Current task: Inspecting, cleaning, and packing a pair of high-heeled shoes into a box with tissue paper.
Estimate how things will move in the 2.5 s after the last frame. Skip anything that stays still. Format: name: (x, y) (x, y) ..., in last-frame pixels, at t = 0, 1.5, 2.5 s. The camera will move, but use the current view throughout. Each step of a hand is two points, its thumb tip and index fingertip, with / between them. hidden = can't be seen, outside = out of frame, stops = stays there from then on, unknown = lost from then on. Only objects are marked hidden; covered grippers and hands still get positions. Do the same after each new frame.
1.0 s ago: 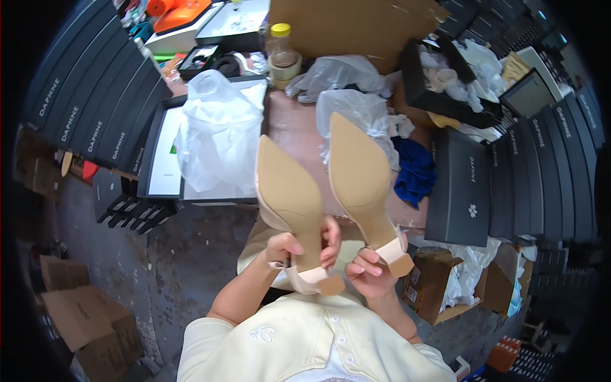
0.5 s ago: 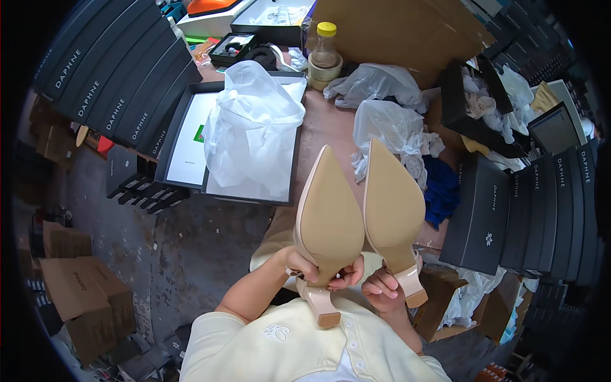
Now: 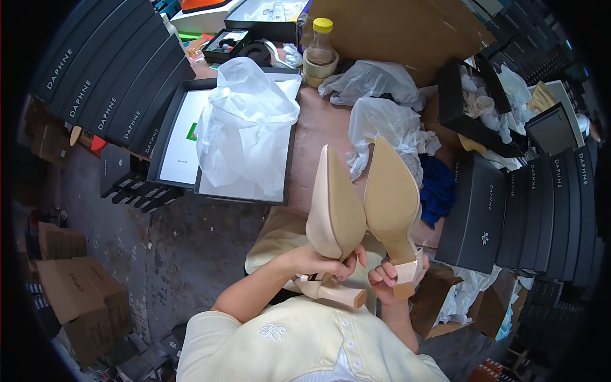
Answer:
beige high-heeled shoe: (335, 227) (349, 214) (349, 184)
beige high-heeled shoe: (393, 212) (407, 224) (406, 173)
left hand: (348, 272)/(362, 262) (326, 208)/(340, 210) (343, 202)/(344, 186)
right hand: (426, 257)/(400, 248) (439, 250)/(421, 231) (400, 203)/(404, 186)

